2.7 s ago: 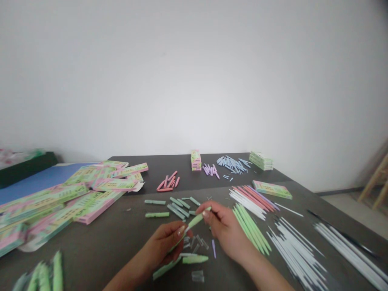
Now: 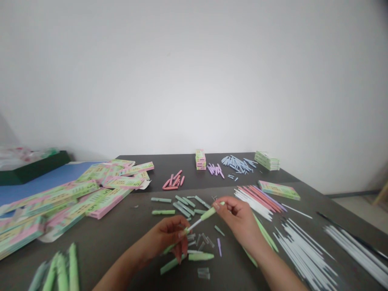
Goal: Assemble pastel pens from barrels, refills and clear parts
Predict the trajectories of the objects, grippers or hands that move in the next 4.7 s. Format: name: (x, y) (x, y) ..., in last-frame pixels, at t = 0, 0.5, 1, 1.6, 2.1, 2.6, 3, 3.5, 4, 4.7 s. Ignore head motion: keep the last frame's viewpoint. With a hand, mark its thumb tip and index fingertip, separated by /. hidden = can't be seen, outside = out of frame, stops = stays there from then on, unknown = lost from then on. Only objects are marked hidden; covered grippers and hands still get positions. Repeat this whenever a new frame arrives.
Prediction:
light green pen barrel: (173, 244) (170, 242) (168, 240) (172, 246) (174, 250) (178, 236) (170, 248) (168, 251) (177, 244) (178, 247)
short tapered green pen section: (209, 213) (223, 194) (199, 230) (203, 229) stops
white pen refill: (193, 226) (188, 222) (182, 216) (189, 224) (194, 227) (209, 210) (205, 227) (201, 231) (196, 234) (198, 228)
left hand: (190, 233)/(189, 235) (184, 233)/(182, 234) (179, 230)/(180, 229) (185, 237)/(184, 237) (191, 241)/(188, 242) (183, 236)/(185, 238) (175, 247)/(177, 255) (172, 250)/(174, 259) (181, 244)/(185, 253) (190, 235)/(193, 244)
right hand: (215, 204)/(213, 211) (231, 190)/(226, 194) (208, 231)/(206, 231) (203, 213)/(199, 206) (201, 215)/(200, 221) (224, 195)/(223, 205) (224, 201)/(221, 209) (220, 204)/(215, 210) (215, 221)/(211, 230) (209, 217)/(207, 228)

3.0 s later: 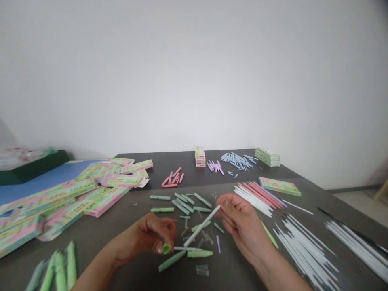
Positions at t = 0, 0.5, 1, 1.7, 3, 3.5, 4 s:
light green pen barrel: (166, 247) (163, 250) (173, 243) (174, 245) (178, 239) (180, 231) (179, 226)
white pen refill: (202, 226) (198, 229) (192, 233) (195, 226) (194, 223) stops
left hand: (171, 246)/(173, 254) (167, 250)/(170, 258) (177, 244)/(181, 252) (187, 233)/(191, 242) (190, 228)/(190, 237) (192, 232)/(189, 236) (189, 227)/(192, 230)
right hand: (222, 199)/(219, 206) (217, 202)/(213, 208) (211, 219)/(208, 228) (206, 215)/(204, 226) (202, 211)/(201, 216) stops

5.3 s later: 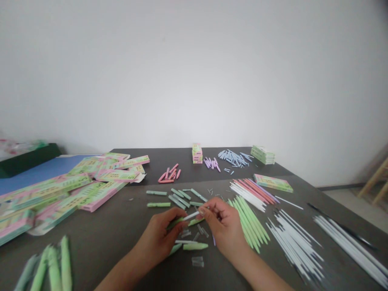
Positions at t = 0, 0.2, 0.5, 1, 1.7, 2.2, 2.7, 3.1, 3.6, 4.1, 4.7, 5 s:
light green pen barrel: (175, 223) (174, 224) (174, 225) (175, 225) (169, 215) (168, 215) (168, 216) (170, 218) (171, 218) (176, 222) stops
short tapered green pen section: (196, 221) (196, 221) (196, 221) (196, 221) (196, 221) (196, 214) (212, 193) (210, 196) (210, 196) (195, 213) (201, 215) (198, 216)
white pen refill: (191, 216) (191, 216) (190, 217) (191, 216) (182, 205) (182, 205) (183, 207) (185, 208) (186, 209) (181, 219) hidden hidden
left hand: (186, 222)/(187, 223) (186, 223)/(187, 223) (187, 224)/(187, 229) (188, 223)/(188, 230) (182, 212)/(180, 220) (180, 212)/(180, 219) (181, 213)/(179, 221) (182, 215)/(180, 222) (182, 216)/(179, 224) (185, 220)/(185, 223) (184, 224)/(187, 229) (184, 224)/(187, 222)
right hand: (201, 208)/(200, 216) (200, 208)/(201, 219) (198, 207)/(202, 221) (198, 208)/(199, 214) (202, 218)/(197, 213) (204, 216)/(199, 214) (220, 195)/(214, 193) (220, 197)/(213, 192) (223, 198)/(213, 191) (206, 217)/(200, 211) (202, 219)/(199, 218) (197, 217)/(196, 220)

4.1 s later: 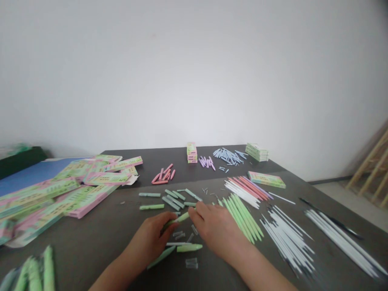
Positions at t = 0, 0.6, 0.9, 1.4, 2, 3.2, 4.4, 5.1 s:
light green pen barrel: (169, 225) (173, 225) (170, 226) (171, 223) (172, 225) (157, 219) hidden (156, 229)
short tapered green pen section: (184, 217) (191, 218) (189, 219) (187, 219) (184, 220) (201, 197) hidden (192, 224)
white pen refill: (174, 221) hidden hidden hidden hidden (173, 209) (176, 216) (178, 227)
left hand: (178, 223)/(178, 225) (177, 226)/(180, 231) (177, 227)/(180, 224) (175, 227)/(179, 227) (176, 228)/(181, 223) (170, 216)/(166, 226) (173, 221)/(167, 233) (162, 232)/(165, 229)
right hand: (199, 218)/(193, 212) (194, 221)/(191, 220) (190, 219)/(189, 222) (186, 221)/(184, 220) (187, 216)/(189, 224) (207, 194)/(206, 196) (185, 222)/(183, 218) (199, 228)/(201, 234)

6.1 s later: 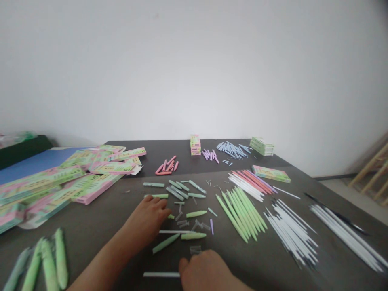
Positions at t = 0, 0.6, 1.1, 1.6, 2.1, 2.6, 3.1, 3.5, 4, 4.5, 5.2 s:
light green pen barrel: hidden (156, 206) (158, 209) (157, 208) (156, 205) (157, 199) (165, 201) (159, 202) (158, 199) (164, 200) (167, 202)
small thin green pen insert: (171, 217) (171, 217) (171, 217) (171, 217) (171, 217) (171, 217) (171, 217) (165, 211) (169, 206) (182, 207) (181, 207)
left hand: (164, 217)/(168, 220) (153, 206)/(159, 205) (149, 208)/(162, 206) (148, 207)/(155, 208) (148, 204)/(154, 206) (156, 202)/(158, 202) (168, 205)/(166, 207) (161, 208)/(160, 211) (168, 206)/(167, 209) (176, 208)/(173, 211) (182, 209)/(178, 214)
right hand: (191, 275)/(187, 280) (196, 271)/(191, 274) (197, 272)/(191, 273) (197, 270)/(193, 271) (196, 267)/(191, 263) (213, 215)/(206, 213) (194, 206)/(187, 208) (173, 208)/(172, 208) (186, 202)/(183, 205) (191, 206)/(185, 208) (190, 210)/(183, 212)

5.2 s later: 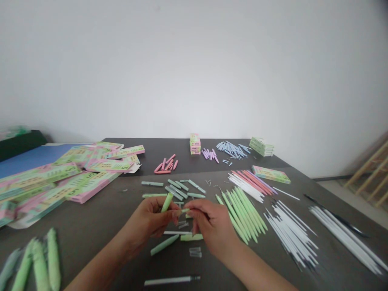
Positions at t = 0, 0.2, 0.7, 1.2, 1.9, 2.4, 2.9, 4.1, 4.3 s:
light green pen barrel: (167, 203) (165, 202) (164, 205) (165, 207) (169, 212) (172, 211) (161, 197) (161, 214) (161, 214)
small thin green pen insert: (185, 210) (185, 210) (186, 210) (188, 210) (188, 209) (190, 206) (205, 189) (194, 197) (195, 195)
slim light green pen tube: (154, 195) (154, 195) (154, 195) (154, 195) (154, 195) (154, 195) hidden (168, 191) (180, 197)
left hand: (183, 210)/(179, 216) (182, 207)/(180, 213) (184, 208)/(182, 216) (184, 212)/(182, 219) (184, 213)/(181, 221) (184, 214)/(183, 218) (165, 200)/(164, 203) (156, 196)/(160, 197) (168, 201)/(171, 204)
right hand: (190, 212)/(183, 213) (192, 211)/(185, 211) (191, 210)/(187, 211) (190, 207)/(187, 213) (191, 205)/(190, 221) (191, 205)/(184, 213) (208, 189)/(206, 192) (201, 197)/(198, 202) (203, 197)/(199, 203)

